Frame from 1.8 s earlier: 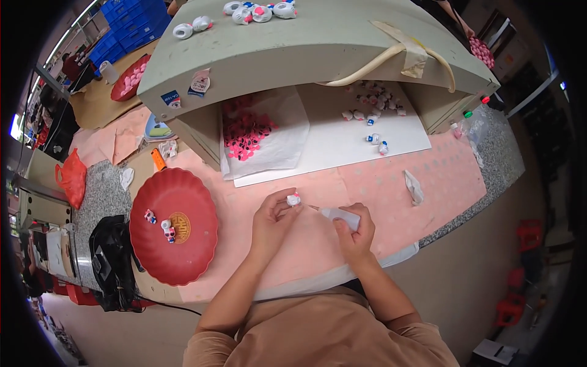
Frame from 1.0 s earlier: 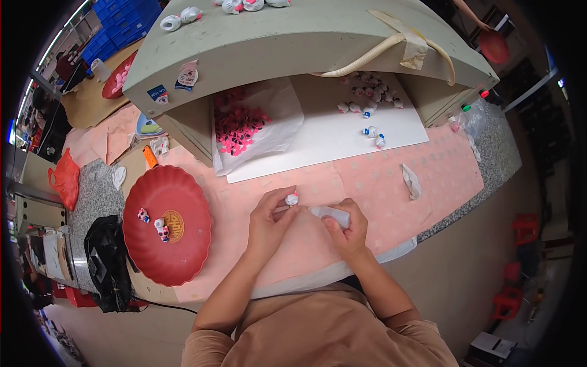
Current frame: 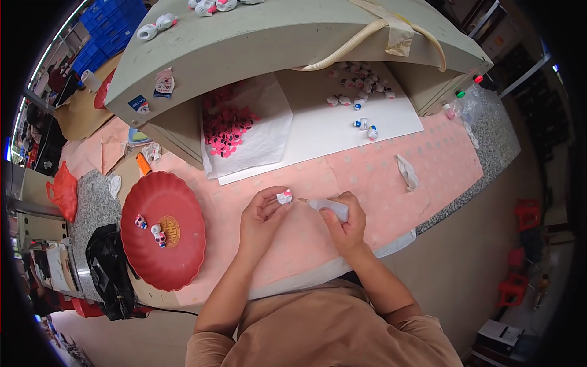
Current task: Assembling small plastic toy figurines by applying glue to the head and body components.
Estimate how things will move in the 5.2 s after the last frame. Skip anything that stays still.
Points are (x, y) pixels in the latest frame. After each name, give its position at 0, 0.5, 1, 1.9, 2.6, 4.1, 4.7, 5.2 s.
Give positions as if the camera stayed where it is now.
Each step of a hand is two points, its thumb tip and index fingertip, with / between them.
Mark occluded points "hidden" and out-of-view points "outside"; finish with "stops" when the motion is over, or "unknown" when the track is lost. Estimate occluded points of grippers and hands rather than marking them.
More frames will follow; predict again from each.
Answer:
translucent glue bottle: (331, 208) (329, 186) (237, 129) (293, 183) (336, 197) (328, 206) (331, 208) (329, 211)
white toy figurine: (284, 197) (282, 194) (285, 193) (249, 184) (292, 198) (300, 207) (303, 207) (188, 230)
left hand: (287, 208)/(284, 189) (286, 203)/(281, 184) (289, 202)/(285, 182) (256, 195)/(246, 175) (292, 209)/(287, 185) (294, 211)/(297, 199) (293, 211)/(300, 199) (193, 234)/(185, 220)
right hand: (320, 211)/(330, 203) (315, 188)/(325, 181) (239, 138)/(242, 127) (283, 185)/(284, 179) (312, 205)/(311, 200) (302, 217)/(302, 204) (303, 216)/(305, 204) (307, 217)/(308, 203)

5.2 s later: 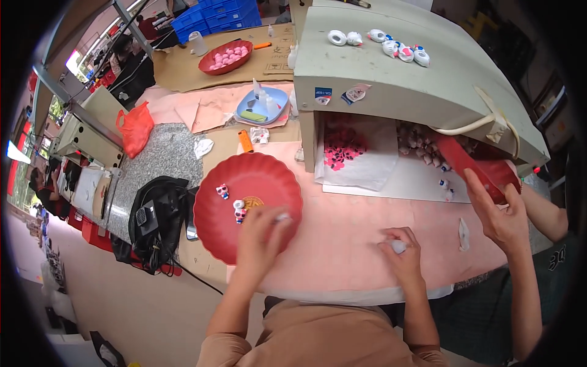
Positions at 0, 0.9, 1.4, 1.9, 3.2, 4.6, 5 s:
translucent glue bottle: (398, 246) (385, 259) (412, 283) (427, 271) (437, 262) stops
white and blue toy figurine: (449, 195) (449, 195) (449, 195) (473, 210) hidden hidden hidden
left hand: (285, 223)/(284, 208) (250, 204)/(247, 200) (503, 266)/(502, 255) (473, 215)/(474, 206) (434, 150)/(429, 140) (401, 152)/(404, 139) (400, 153)/(400, 137)
right hand: (381, 244)/(386, 233) (366, 257)/(377, 248) (394, 275)/(406, 265) (410, 267)/(421, 260) (455, 149)/(457, 140) (459, 137)/(460, 129) (456, 134)/(457, 127)

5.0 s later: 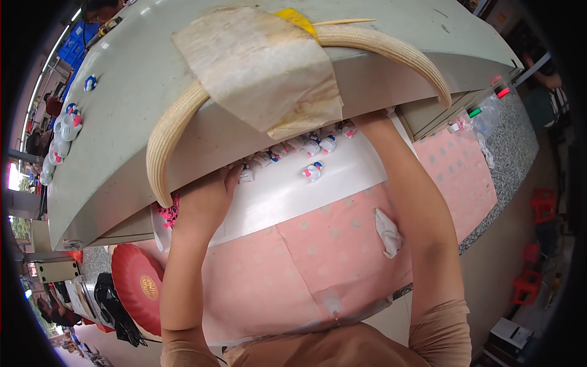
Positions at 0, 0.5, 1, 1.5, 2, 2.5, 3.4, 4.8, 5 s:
white toy figurine: hidden (257, 241) (177, 295) (239, 286) (219, 287) (208, 285) (226, 276) hidden hidden
left hand: (236, 169)/(228, 147) (259, 247)/(258, 214) (174, 299)/(171, 281) (235, 296)/(234, 267) (214, 299)/(211, 267) (202, 290)/(204, 268) (220, 281)/(221, 263) unknown
right hand: (330, 83)/(331, 69) (297, 251)/(281, 226) (327, 314)/(348, 276) (346, 301)/(375, 275) unknown

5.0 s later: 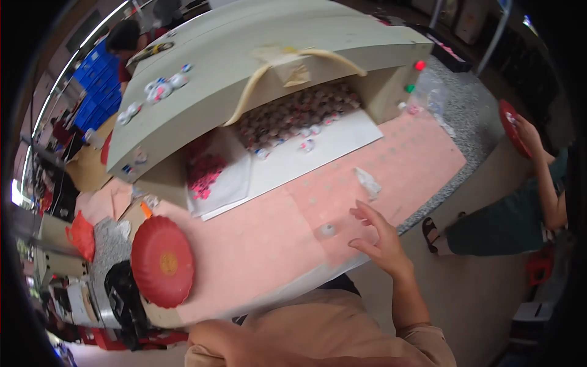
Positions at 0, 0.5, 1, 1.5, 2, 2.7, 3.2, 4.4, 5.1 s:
translucent glue bottle: (327, 230) (390, 233) (397, 238) (345, 238) (322, 248) (348, 254) (296, 220) (244, 200) (313, 130)
crumpled white tissue: (368, 183) (368, 183) (354, 189) (314, 209) (290, 215) (353, 192) (379, 213) stops
left hand: outside (342, 213)/(344, 208) (345, 190)/(351, 186) (305, 215)/(315, 204) (291, 218)/(294, 202) (337, 199)/(336, 183) (218, 196)/(208, 178) (204, 126)/(200, 121) (271, 202)/(270, 198)
right hand: (357, 237)/(364, 202) (381, 237)/(387, 226) (385, 242)/(388, 233) (334, 242)/(335, 228) (312, 250)/(309, 240) (348, 259)/(342, 246) (299, 227)/(298, 211) (246, 210)/(247, 197) (310, 133)/(315, 124)

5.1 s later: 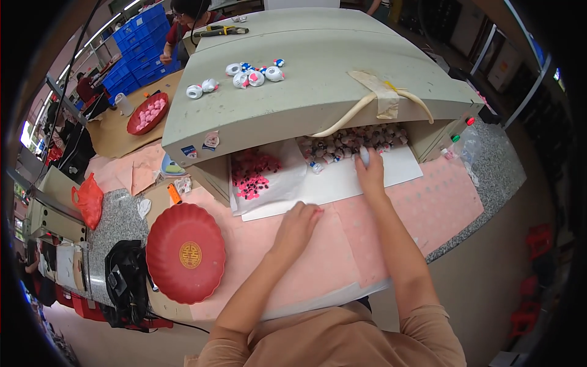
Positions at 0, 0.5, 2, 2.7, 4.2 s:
translucent glue bottle: (364, 156) (342, 163) (309, 271) (328, 249) (319, 255)
handful of pink toy sunglasses: (317, 211) (307, 242) stops
white and blue toy figurine: hidden hidden (273, 239) (284, 238) (286, 241)
bunch of white and blue figurines: hidden (326, 183) (335, 205) stops
white and blue toy figurine: hidden (339, 194) (368, 216) stops
left hand: (317, 216)/(316, 211) (318, 180)/(315, 165) (274, 241)/(273, 229) (289, 246)/(282, 225) (290, 249)/(287, 229)
right hand: (358, 158)/(363, 150) (336, 166)/(339, 153) (298, 281)/(295, 269) (318, 255)/(328, 243) (309, 259)/(319, 248)

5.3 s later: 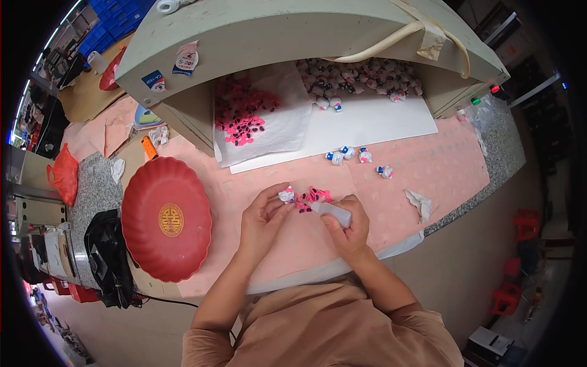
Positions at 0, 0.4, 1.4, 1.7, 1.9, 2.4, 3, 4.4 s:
translucent glue bottle: (334, 214) (353, 201) (347, 210) (364, 206) (347, 209) (340, 210) (337, 213) (379, 198)
white and blue toy figurine: (287, 195) (276, 189) (288, 196) (301, 204) (304, 205) (306, 213) (308, 214) (181, 223)
tiny pink toy sunglasses: hidden hidden hidden (330, 207) (314, 211) (310, 216) (313, 214) hidden
left hand: (289, 208)/(286, 185) (275, 197)/(273, 178) (285, 209)/(285, 183) (299, 216)/(298, 190) (303, 220)/(305, 192) (304, 225)/(308, 198) (303, 221)/(309, 203) (333, 167)/(337, 145)
right hand: (319, 217)/(331, 205) (343, 204)/(352, 198) (343, 215)/(340, 205) (338, 213)/(335, 208) (324, 214)/(322, 210) (317, 218)/(320, 214) (312, 221)/(315, 209) (363, 204)/(366, 193)

